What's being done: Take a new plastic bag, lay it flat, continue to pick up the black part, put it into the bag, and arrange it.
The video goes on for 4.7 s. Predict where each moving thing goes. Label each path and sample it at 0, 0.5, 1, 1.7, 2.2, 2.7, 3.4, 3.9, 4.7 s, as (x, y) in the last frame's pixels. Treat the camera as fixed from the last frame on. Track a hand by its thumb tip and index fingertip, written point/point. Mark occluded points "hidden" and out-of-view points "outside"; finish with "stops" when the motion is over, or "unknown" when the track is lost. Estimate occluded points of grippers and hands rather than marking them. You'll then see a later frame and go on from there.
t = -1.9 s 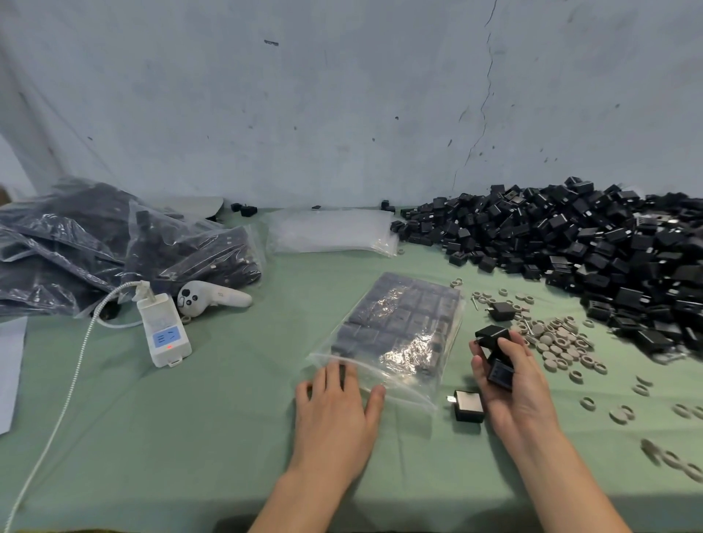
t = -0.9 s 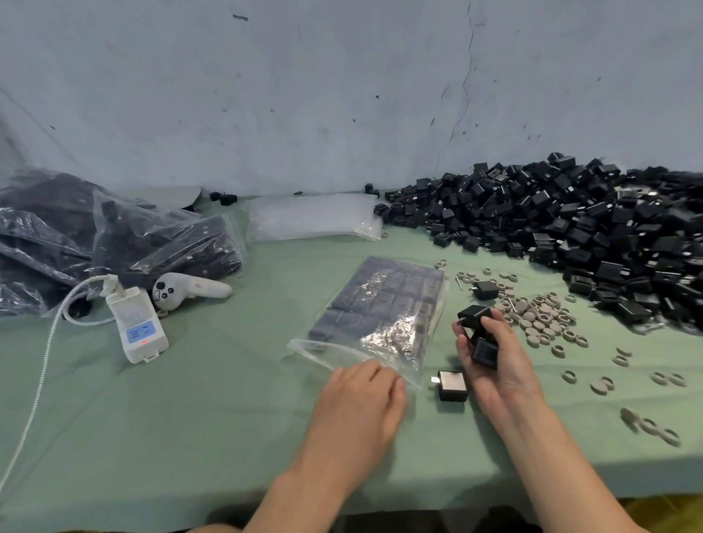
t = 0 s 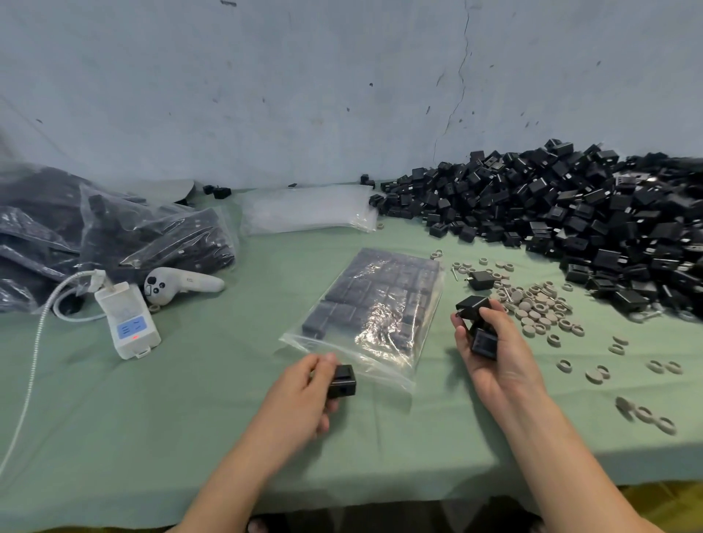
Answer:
black plug adapter: (341, 381) (333, 361) (337, 358) (339, 348) hidden hidden hidden hidden hidden
black plug adapter: (472, 308) (471, 307) (468, 307) (467, 308) (435, 306) (362, 334) (346, 361) (349, 357) hidden
handful of black plug adapters: (483, 339) (482, 339) (478, 337) (478, 339) (459, 345) (446, 336) (475, 335) (467, 335) (461, 329)
left hand: (331, 355)/(342, 377) (346, 360)/(336, 352) (346, 380)/(345, 368) (370, 359)/(351, 344) (386, 338)/(388, 323) (362, 336)/(357, 321) (350, 351)/(345, 346) (362, 384)/(355, 371) (381, 368)/(370, 367)
right hand: (474, 308)/(484, 301) (474, 309)/(484, 303) (470, 309)/(482, 302) (470, 309)/(480, 302) (445, 310)/(442, 292) (424, 315)/(420, 304) (461, 305)/(466, 293) (452, 305)/(457, 295) (445, 309)/(455, 290)

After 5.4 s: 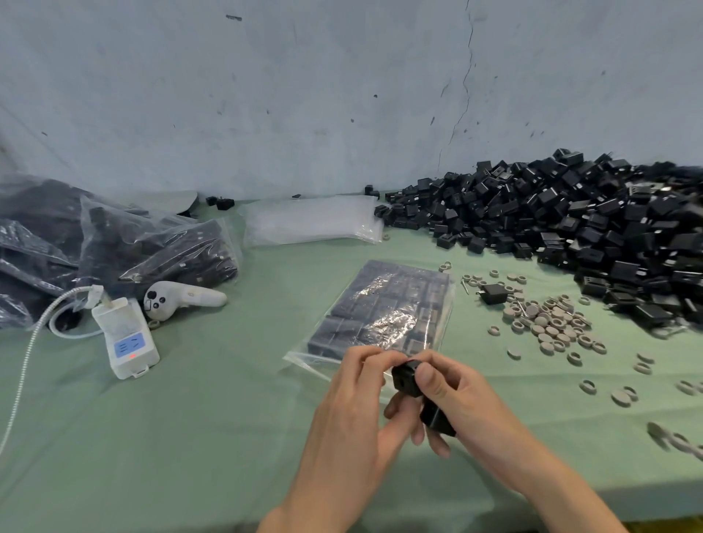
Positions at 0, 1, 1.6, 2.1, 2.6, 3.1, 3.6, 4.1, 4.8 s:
handful of black plug adapters: (425, 400) (467, 370) (467, 368) (473, 355) (458, 354) (419, 455) (379, 408) (391, 402) (401, 394)
black plug adapter: (408, 377) (372, 400) (379, 390) (379, 390) hidden hidden hidden hidden hidden
left hand: (418, 400)/(411, 361) (374, 427)/(374, 398) (394, 428)/(396, 404) (408, 419)/(397, 392) (389, 401)/(396, 402) (411, 469)/(437, 410) (389, 435)/(367, 416) (400, 422)/(380, 402) (386, 382)/(393, 408)
right hand: (418, 365)/(394, 375) (458, 338)/(445, 334) (458, 334)/(445, 332) (472, 355)/(462, 319) (458, 340)/(443, 341) (408, 448)/(389, 432) (412, 412)/(421, 389) (409, 402)/(418, 391) (413, 393)/(420, 400)

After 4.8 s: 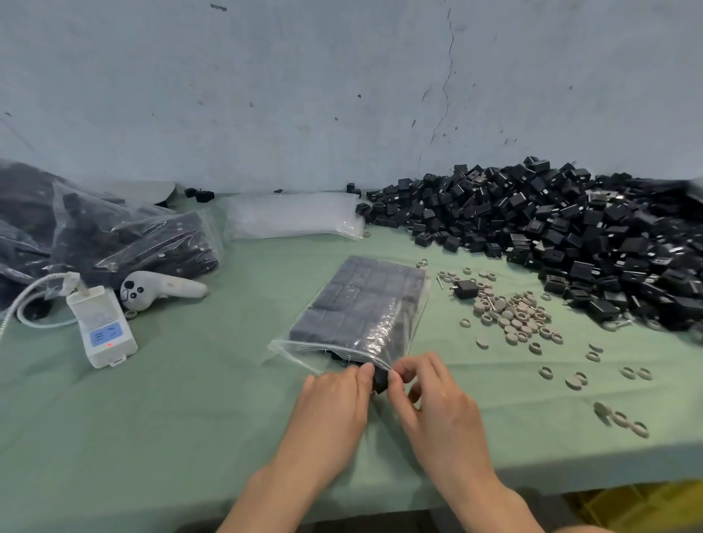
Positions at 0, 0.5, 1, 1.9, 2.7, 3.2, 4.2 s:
clear zip bag of black adapters: (358, 316) (357, 316) (354, 291) (354, 291) (354, 291) (354, 291) (363, 307)
handful of black plug adapters: hidden hidden hidden hidden (480, 244) (457, 239) (337, 354)
black plug adapter: (466, 289) (466, 289) (466, 289) hidden hidden (482, 245) (461, 260)
left hand: (365, 368)/(370, 392) (376, 367)/(371, 392) (449, 315)/(428, 332) (489, 248)/(473, 231) (489, 250)/(479, 237) (470, 208)/(475, 222) (361, 356)/(345, 353)
right hand: (389, 378)/(396, 383) (382, 386)/(388, 390) (484, 273)/(472, 273) (526, 267)/(523, 259) (536, 268)/(533, 260) (516, 265)/(512, 256) (362, 332)/(368, 339)

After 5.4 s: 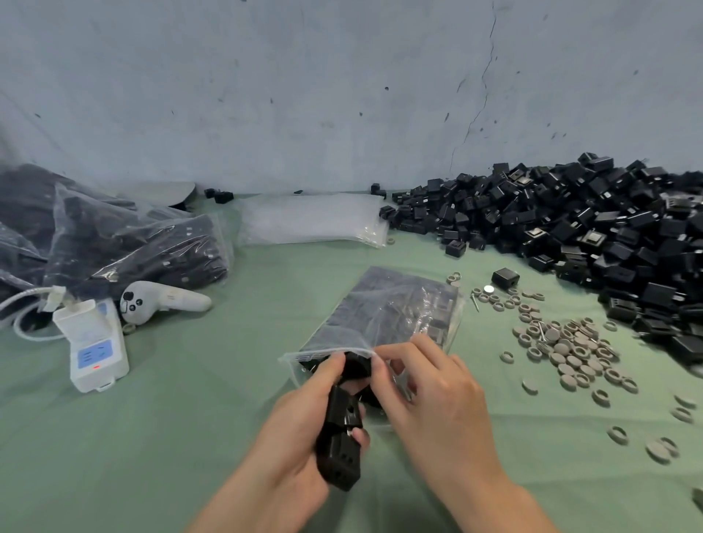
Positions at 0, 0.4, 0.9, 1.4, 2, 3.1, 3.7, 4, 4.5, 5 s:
handful of black plug adapters: (341, 429) (330, 411) (308, 409) (310, 429) (342, 418) (311, 396) (335, 373) (339, 394) (336, 383) (348, 395)
left hand: (349, 353)/(370, 379) (350, 356)/(343, 355) (274, 371)/(303, 368) (299, 392)/(326, 377) (346, 348)/(362, 359) (315, 375)/(320, 358) (344, 359)/(327, 344) (339, 377)/(322, 347) (341, 366)/(345, 348) (356, 370)/(375, 363)
right hand: (377, 356)/(375, 362) (376, 358)/(372, 361) (366, 373)/(364, 366) (372, 358)/(370, 353) (373, 358)/(368, 354) (374, 358)/(369, 351) (368, 363)/(362, 355) (369, 361)/(364, 355) (370, 364)/(364, 356) (374, 368)/(366, 358)

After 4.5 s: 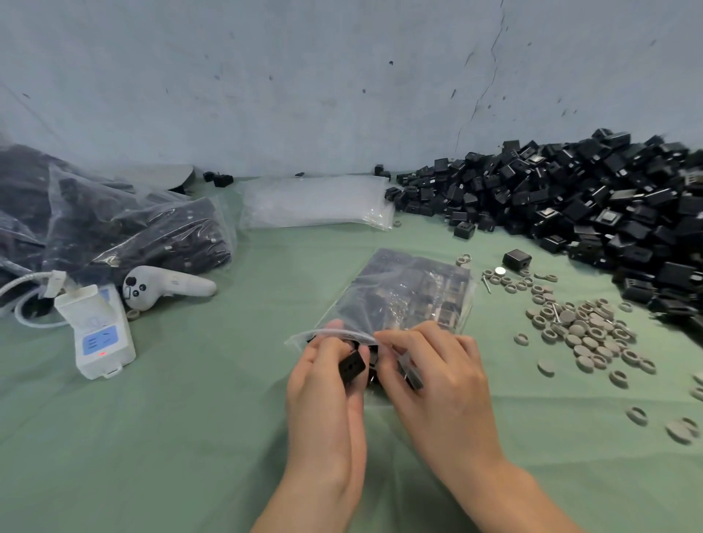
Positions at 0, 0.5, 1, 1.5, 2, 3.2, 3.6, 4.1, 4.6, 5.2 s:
clear zip bag of black adapters: (393, 308) (392, 310) (393, 309) (392, 310) (393, 309) (396, 308) (384, 321) stops
handful of black plug adapters: (351, 366) (365, 378) (358, 375) (342, 368) (335, 357) hidden hidden hidden hidden hidden
left hand: (355, 349)/(359, 330) (372, 353)/(392, 346) (369, 351)/(368, 334) (354, 375)/(369, 363) (366, 345)/(366, 343) (323, 327)/(373, 322) (264, 344)/(280, 340) (578, 263)/(577, 244) outside/(685, 274) (686, 287)/(664, 260)
right hand: (386, 347)/(379, 338) (391, 350)/(381, 340) (391, 353)/(383, 341) (389, 351)/(383, 344) (391, 353)/(383, 341) (388, 356)/(383, 349) (476, 288)/(451, 288) (684, 309)/(674, 294) outside outside

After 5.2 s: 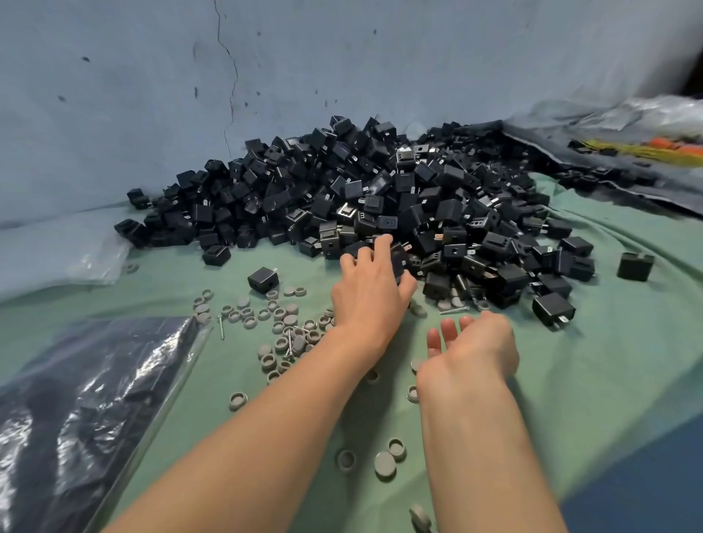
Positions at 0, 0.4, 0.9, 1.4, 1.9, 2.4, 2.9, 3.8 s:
handful of black plug adapters: (387, 260) (394, 248) (397, 241) (324, 280) (251, 383) (174, 448) (139, 476) (163, 449)
black plug adapter: hidden hidden hidden (325, 230) (196, 280) outside outside hidden
black plug adapter: hidden hidden hidden hidden hidden (165, 422) (124, 453) (148, 433)
left hand: (406, 269)/(387, 245) (417, 271)/(419, 235) (400, 249)/(409, 221) (335, 256)/(319, 215) (226, 291)/(179, 264) outside outside outside
right hand: (477, 314)/(457, 310) (469, 312)/(456, 310) (456, 308)/(452, 301) (355, 266)/(320, 255) (227, 322)/(197, 313) (145, 389)/(167, 383) (114, 415)/(131, 394) (146, 399)/(154, 384)

